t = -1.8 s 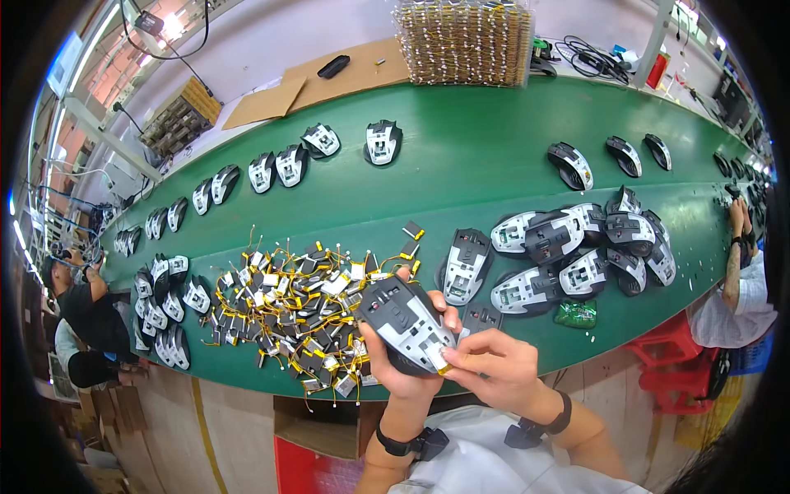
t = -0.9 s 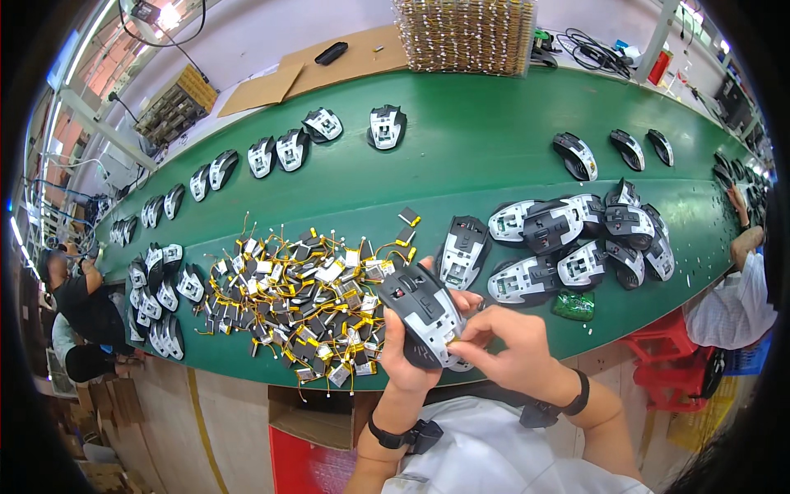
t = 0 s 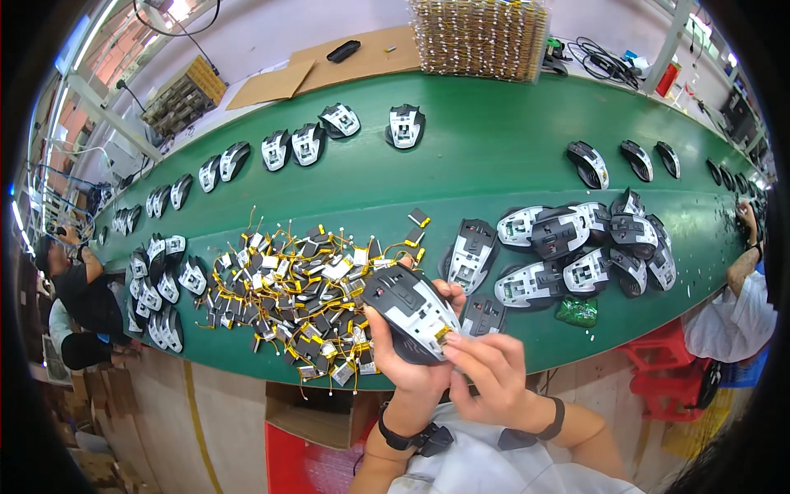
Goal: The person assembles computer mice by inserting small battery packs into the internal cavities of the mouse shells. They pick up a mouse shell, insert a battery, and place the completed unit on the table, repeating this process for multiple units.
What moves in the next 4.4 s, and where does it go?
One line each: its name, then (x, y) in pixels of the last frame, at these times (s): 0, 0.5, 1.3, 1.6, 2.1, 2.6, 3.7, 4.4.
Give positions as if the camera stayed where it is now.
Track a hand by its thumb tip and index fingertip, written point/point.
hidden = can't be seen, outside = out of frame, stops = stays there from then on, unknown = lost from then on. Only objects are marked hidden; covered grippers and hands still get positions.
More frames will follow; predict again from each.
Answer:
black and white mouse shell: (411, 314) (416, 313) (417, 320) (430, 326) (436, 323) (437, 325) (499, 146) (547, 158)
black and white mouse shell: (405, 126) (405, 126) (405, 126) (405, 126) (405, 126) (405, 126) (405, 126) (429, 112)
small yellow-taped battery pack: (443, 335) (447, 344) (454, 349) (460, 360) (469, 358) (469, 358) (517, 165) hidden
left hand: (360, 310)/(409, 263) (364, 307)/(425, 258) (362, 327)/(422, 260) (373, 326)/(440, 265) (384, 330)/(441, 261) (389, 336)/(440, 265) (419, 308)/(430, 263) (388, 353)/(387, 319)
right hand: (459, 372)/(449, 349) (488, 343)/(486, 307) (448, 352)/(445, 333) (462, 368)/(447, 365) (468, 363)/(449, 346) (476, 367)/(451, 361) (514, 168)/(507, 178) (417, 131)/(437, 104)

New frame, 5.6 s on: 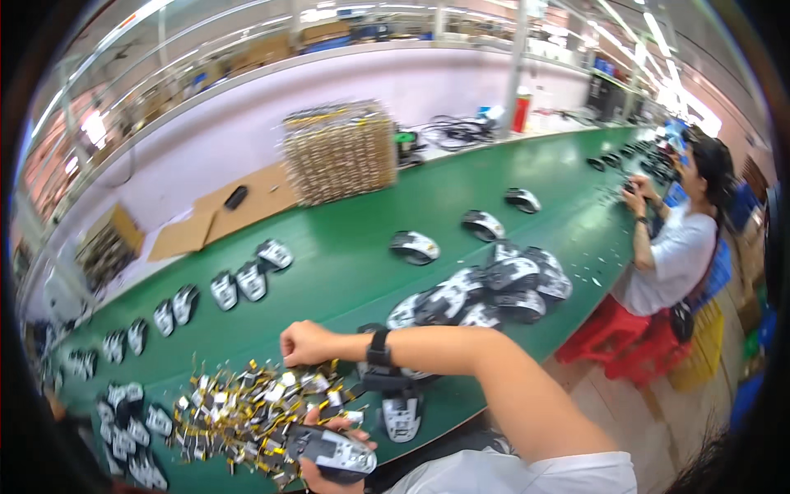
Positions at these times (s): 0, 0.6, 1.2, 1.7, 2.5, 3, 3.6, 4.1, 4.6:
black and white mouse shell: (333, 452) (326, 428) (339, 416) (344, 418) (348, 419) (350, 419) (342, 420) (339, 417) (347, 420)
small yellow-taped battery pack: hidden (374, 386) (384, 417) (389, 411) hidden hidden hidden (405, 432) (422, 447)
left hand: (299, 459)/(326, 414) (283, 429)/(305, 389) (301, 412)/(336, 376) (312, 410)/(348, 378) (314, 411)/(351, 381) (322, 410)/(352, 384) (306, 414)/(339, 385) (308, 441)/(336, 379) (321, 452)/(342, 382)
right hand: (289, 363)/(291, 354) (360, 402)/(361, 394) (405, 424)/(386, 418) (409, 422)/(388, 423) (396, 426)/(390, 422) (411, 430)/(393, 425) (406, 438)/(387, 426) (407, 428)/(399, 422) (399, 441)/(394, 448)

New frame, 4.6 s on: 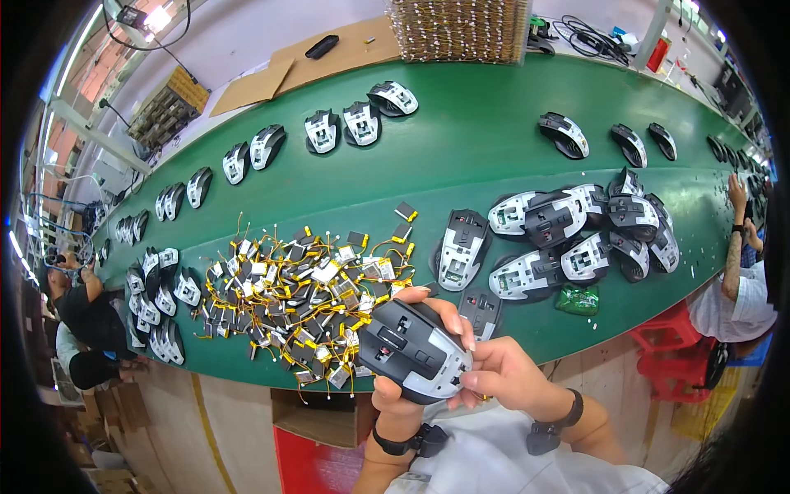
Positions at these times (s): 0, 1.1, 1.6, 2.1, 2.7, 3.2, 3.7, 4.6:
black and white mouse shell: (412, 351) (400, 324) (407, 325) (420, 325) (421, 324) (407, 325) (422, 328) (416, 330)
small yellow-taped battery pack: (481, 394) (463, 356) (444, 356) (458, 348) (454, 343) (438, 345) (451, 347) (445, 352)
left hand: (363, 389)/(417, 286) (345, 326)/(401, 273) (352, 307)/(415, 276) (367, 319)/(432, 274) (365, 310)/(428, 274) (349, 311)/(410, 273) (365, 312)/(429, 280) (355, 316)/(421, 278)
right hand: (459, 378)/(448, 383) (470, 357)/(474, 328) (453, 365)/(446, 351) (463, 352)/(471, 337) (457, 354)/(462, 342) (469, 379)/(446, 364) (463, 362)/(462, 351) (464, 366)/(477, 333)

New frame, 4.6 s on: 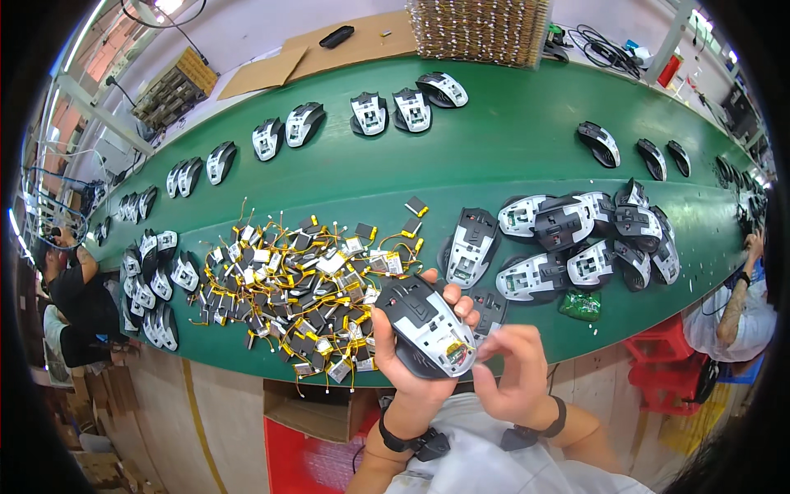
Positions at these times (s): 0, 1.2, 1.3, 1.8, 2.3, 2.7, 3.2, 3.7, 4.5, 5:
black and white mouse shell: (426, 327) (421, 325) (421, 324) (419, 322) (421, 321) (416, 320) (422, 322) (420, 321) (547, 150) (547, 150)
black and white mouse shell: (442, 90) (442, 90) (442, 90) (442, 90) (442, 90) (442, 90) (442, 90) (442, 90) (474, 88) (368, 193)
left hand: (364, 310)/(434, 275) (362, 308)/(426, 277) (363, 307)/(426, 277) (363, 304)/(427, 274) (361, 305)/(427, 275) (361, 304)/(424, 273) (366, 306)/(430, 275) (358, 315)/(423, 263) (404, 331)/(408, 290) (364, 318)/(366, 269)
right hand: (471, 366)/(487, 334) (478, 374)/(458, 362) (475, 373)/(453, 364) (482, 371)/(460, 359) (477, 361)/(462, 357) (470, 365)/(448, 350) (474, 369)/(455, 364) (482, 355)/(480, 296) (489, 89)/(504, 73) (397, 223)/(374, 169)

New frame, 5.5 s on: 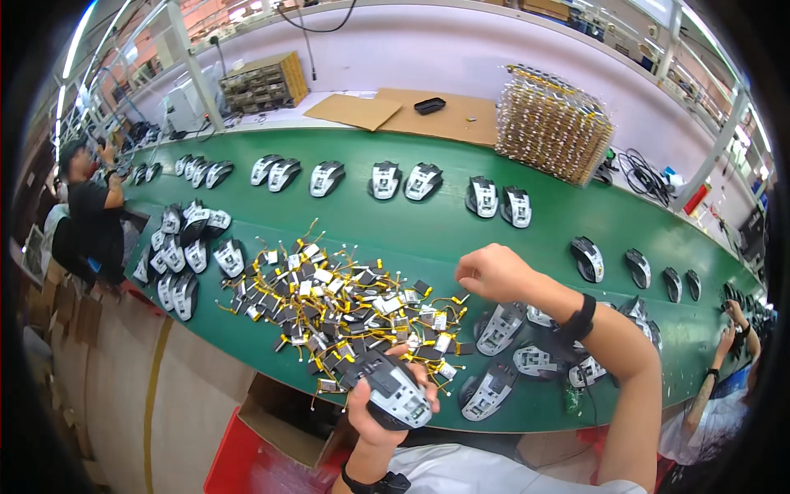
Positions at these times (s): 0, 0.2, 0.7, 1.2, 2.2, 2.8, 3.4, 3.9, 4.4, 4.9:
black and white mouse shell: (389, 389) (398, 398) (406, 404) (415, 404) (428, 376) (451, 377) (456, 377) (462, 377) (469, 375) (471, 373)
small yellow-taped battery pack: hidden hidden hidden hidden (473, 382) (488, 394) hidden hidden hidden hidden
left hand: (351, 381)/(404, 348) (365, 389)/(419, 354) (386, 398)/(431, 357) (401, 400)/(436, 358) (397, 368)/(434, 331) (406, 364)/(453, 336) (421, 366)/(463, 341) (428, 347)/(475, 344) stops
right hand: (469, 282)/(464, 280) (429, 282)/(425, 280) (402, 279)/(410, 277) (406, 281)/(414, 275) (477, 388)/(476, 378) (486, 403)/(490, 394) (500, 416)/(492, 402) (498, 418)/(501, 405) (507, 411)/(510, 401) (504, 415)/(502, 403)

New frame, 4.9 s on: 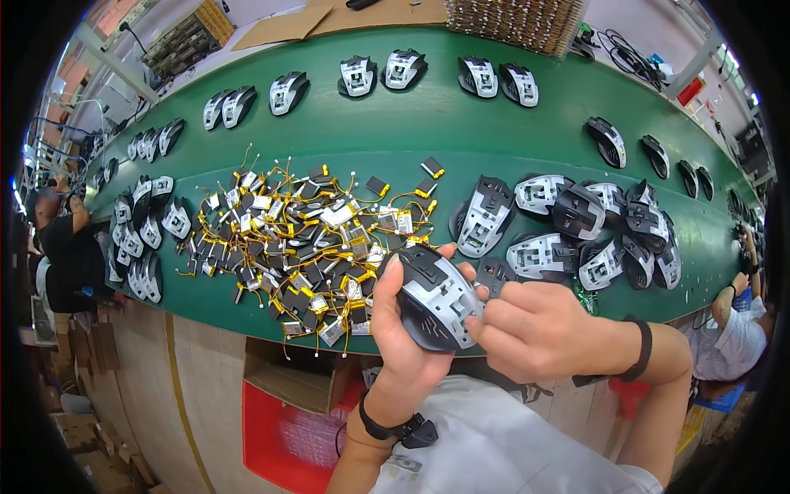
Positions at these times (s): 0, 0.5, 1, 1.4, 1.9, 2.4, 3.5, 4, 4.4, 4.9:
black and white mouse shell: (437, 298) (425, 304) (427, 325) (424, 325) (567, 107) (456, 224) (428, 259) (439, 264) (459, 268) (445, 258)
small yellow-taped battery pack: hidden (497, 326) hidden hidden hidden (503, 235) (467, 292) (476, 300) (487, 307) (476, 287)
left hand: (387, 265)/(450, 248) (382, 326)/(432, 232) (417, 373)/(434, 247) (418, 363)/(449, 253) (429, 280)/(417, 223) (467, 240)/(481, 191) (411, 260)/(443, 221) (425, 275)/(457, 224) (445, 283)/(482, 244) (423, 260)/(463, 225)
right hand: (498, 345)/(493, 331) (483, 337)/(476, 327) (470, 344)/(453, 342) (473, 353)/(452, 339) (568, 120)/(570, 129) (511, 222)/(488, 202) (499, 306)/(484, 289) (502, 315)/(488, 296) (490, 308)/(501, 296) (491, 303)/(489, 283)

